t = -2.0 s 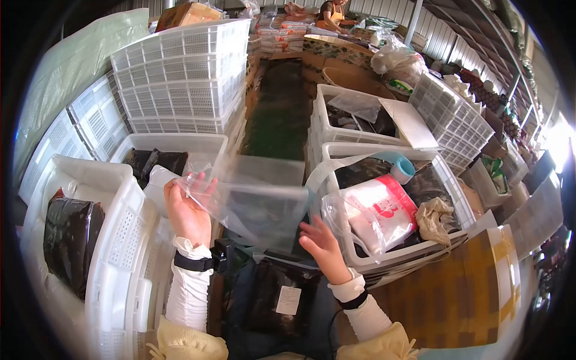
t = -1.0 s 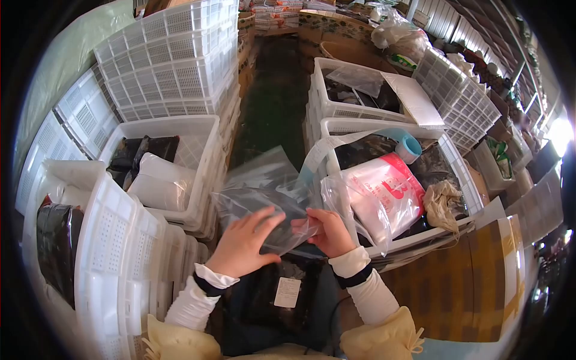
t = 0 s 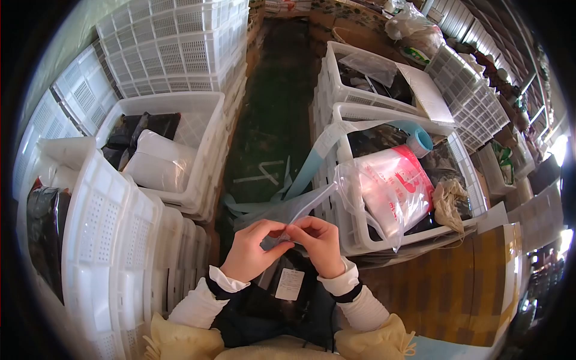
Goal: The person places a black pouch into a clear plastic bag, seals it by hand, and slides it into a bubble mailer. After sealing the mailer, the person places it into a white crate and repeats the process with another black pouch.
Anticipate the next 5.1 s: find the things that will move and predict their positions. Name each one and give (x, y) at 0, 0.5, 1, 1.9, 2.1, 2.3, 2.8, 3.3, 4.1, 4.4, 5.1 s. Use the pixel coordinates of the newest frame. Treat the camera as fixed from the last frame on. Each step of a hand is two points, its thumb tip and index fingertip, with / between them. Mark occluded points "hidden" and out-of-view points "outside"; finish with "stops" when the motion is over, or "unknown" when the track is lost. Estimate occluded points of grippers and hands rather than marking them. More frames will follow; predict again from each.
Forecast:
clear plastic zip bag: (286, 212) (283, 218) (274, 220) (290, 205) (300, 203) (290, 209) (260, 180) (243, 222) (246, 218) (237, 235) (217, 270)
black pouch with white label: (284, 284) (284, 284) (284, 284) (284, 284) (284, 284) (284, 284) (284, 284) (283, 285) (272, 298) (294, 304) (286, 284)
left hand: (289, 246)/(284, 229) (286, 242)/(285, 237) (246, 202)/(241, 199) (271, 188)/(282, 170) (293, 198)/(290, 186) (279, 179)/(275, 174) (209, 152)/(206, 154) (240, 270)/(233, 267) (230, 260)/(225, 258) (214, 251)/(207, 258) (242, 305)/(235, 306)
right hand: (291, 228)/(289, 230) (292, 237)/(293, 239) (308, 235)/(309, 240) (327, 191)/(325, 188) (329, 189)/(326, 186) (324, 195)/(329, 165) (307, 232)/(319, 218) (297, 285)/(327, 256) (305, 286)/(304, 270) (350, 288)/(340, 273) (349, 267)/(334, 254)

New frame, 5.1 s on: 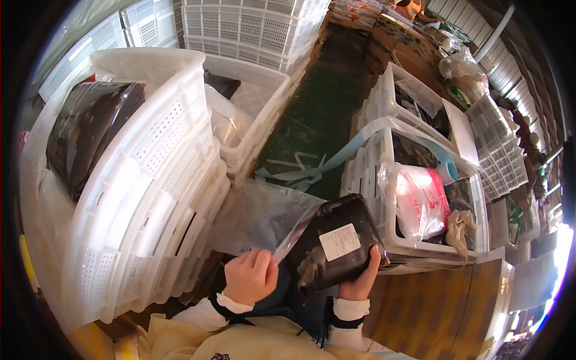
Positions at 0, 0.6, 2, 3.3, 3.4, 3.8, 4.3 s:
clear plastic zip bag: (261, 219) (271, 220) (280, 256) (332, 291) (326, 288) (311, 267) (312, 247)
black pouch with white label: (333, 241) (332, 222) (347, 234) (346, 248) (337, 247) (316, 232) (320, 224)
left hand: (273, 261)/(267, 260) (298, 282)/(291, 278) (302, 232)/(318, 203) (298, 238)/(298, 212) (298, 241)/(296, 218) (299, 222)/(290, 199) (309, 189)/(297, 173)
right hand: (379, 248)/(366, 236) (380, 231)/(365, 218) (387, 237)/(379, 222) (382, 239)/(368, 251) (371, 234)/(359, 248) (347, 213)/(333, 222) (359, 195)/(338, 197)

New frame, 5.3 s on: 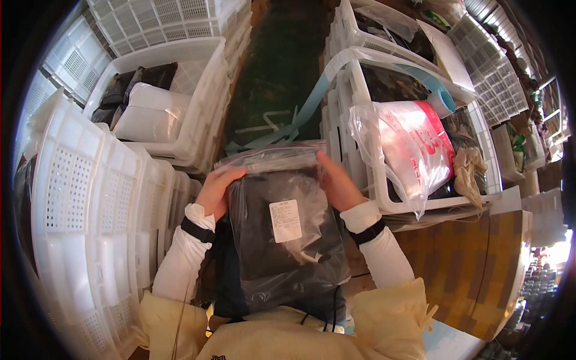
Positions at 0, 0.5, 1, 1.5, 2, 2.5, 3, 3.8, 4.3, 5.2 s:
clear plastic zip bag: (285, 225) (286, 222) (291, 225) (289, 227) (292, 233) (298, 234) (294, 240) (284, 274) (281, 273) (286, 274)
black pouch with white label: (283, 220) (284, 233) (286, 247) (285, 257) (287, 268) (291, 269) (290, 271) (283, 284) stops
left hand: (241, 171)/(247, 166) (239, 154)/(247, 156) (259, 190)/(261, 191) (253, 163)/(258, 169) (260, 200)/(266, 197) (263, 212)/(265, 211) (261, 216)/(266, 213) (230, 287)/(232, 287) (226, 289)/(232, 285) (244, 296)/(251, 289)
right hand: (318, 152)/(303, 155) (315, 166)/(305, 173) (322, 202)/(315, 199) (331, 178)/(321, 190) (343, 193)/(331, 200) (337, 226)/(333, 209) (338, 230)/(331, 221) (335, 290)/(331, 287) (338, 290)/(334, 286) (340, 290)/(336, 287)

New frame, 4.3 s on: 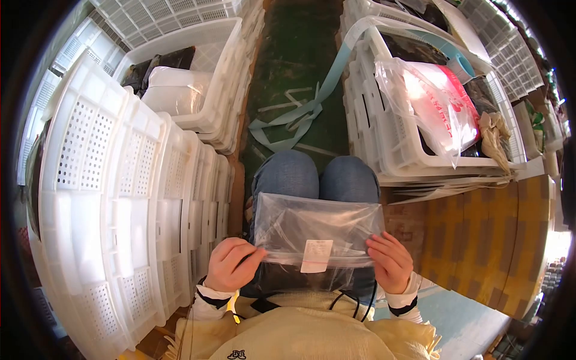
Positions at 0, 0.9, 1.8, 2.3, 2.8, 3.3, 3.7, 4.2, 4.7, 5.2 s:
clear plastic zip bag: (315, 236) (320, 236) (322, 236) (328, 231) (324, 230) (324, 231) (324, 230) (322, 228) (325, 230) (322, 226)
black pouch with white label: (314, 249) (319, 249) (320, 249) (323, 243) (321, 242) (323, 243) (322, 242) (323, 238) stops
left hand: (255, 257)/(261, 250) (274, 263)/(283, 253) (292, 264)/(302, 257) (295, 262)/(303, 255) (297, 262)/(306, 255) (299, 265)/(311, 255) (309, 263)/(319, 254) (323, 265)/(335, 254) (336, 268)/(346, 256) (353, 268)/(362, 258)
right hand: (375, 255)/(371, 249) (377, 255)/(374, 250) (376, 257)/(375, 249) (323, 270)/(318, 257) (324, 268)/(321, 254) (338, 270)/(336, 255) (347, 269)/(344, 254) (354, 269)/(354, 255) (372, 270)/(371, 257) (376, 268)/(376, 257)

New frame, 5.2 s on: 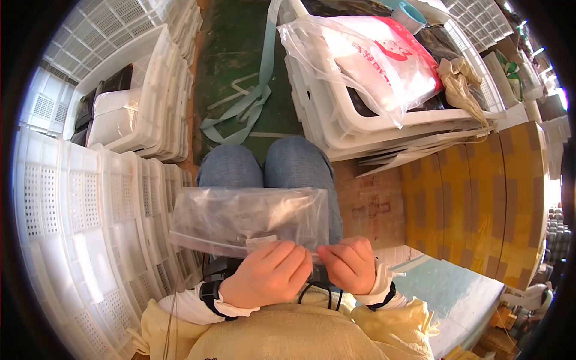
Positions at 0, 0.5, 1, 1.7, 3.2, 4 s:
clear plastic zip bag: (252, 223) (248, 225) (256, 234) (256, 239) (266, 159) (299, 196)
black pouch with white label: (256, 234) (254, 237) (262, 248) (263, 249) (269, 183) (288, 210)
left hand: (295, 265)/(301, 254) (301, 267)/(308, 255) (235, 265)/(237, 254) (219, 263)/(211, 257) (243, 200)/(240, 180) (252, 215)/(231, 184)
right hand: (329, 259)/(323, 249) (327, 261)/(321, 250) (341, 256)/(335, 247) (312, 256)/(315, 237) (286, 173)/(289, 150) (400, 166)/(421, 157)

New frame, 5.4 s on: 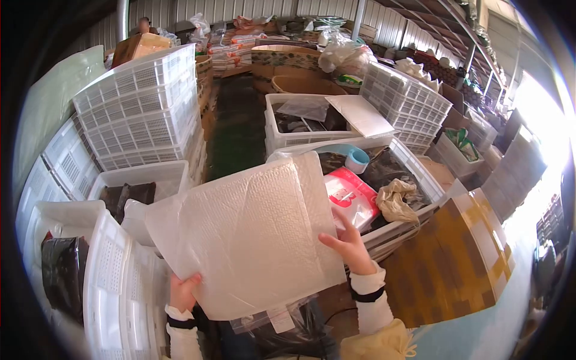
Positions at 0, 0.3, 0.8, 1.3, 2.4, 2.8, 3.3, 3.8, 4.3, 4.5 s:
clear plastic zip bag: (281, 328) (281, 328) (281, 328) (280, 312) (274, 318) (270, 321) (267, 321) (281, 314) (277, 308) (281, 306)
black pouch with white label: (286, 333) (286, 333) (286, 333) (286, 323) (279, 331) (275, 332) (273, 335) (284, 330) (279, 322) (280, 319)
white bubble mailer: (248, 236) (246, 218) (249, 237) (253, 265) (235, 283) (237, 270) (217, 271) (250, 256) (235, 262) (229, 262)
left hand: (199, 277)/(192, 257) (206, 253)/(173, 231) (218, 264)/(228, 245) (253, 295)/(243, 276) (248, 318)/(226, 291) (236, 295)/(219, 267) (236, 312)/(224, 293) (230, 275)/(231, 261) (229, 294)/(234, 275) (235, 308)/(246, 289)
right hand: (321, 235)/(324, 214) (298, 242)/(295, 233) (275, 264)/(276, 252) (300, 281)/(301, 285) (288, 319)/(279, 308) (296, 315)/(288, 304) (287, 321)/(276, 314) (324, 307)/(304, 303) (315, 303)/(299, 303) (316, 300)/(301, 298)

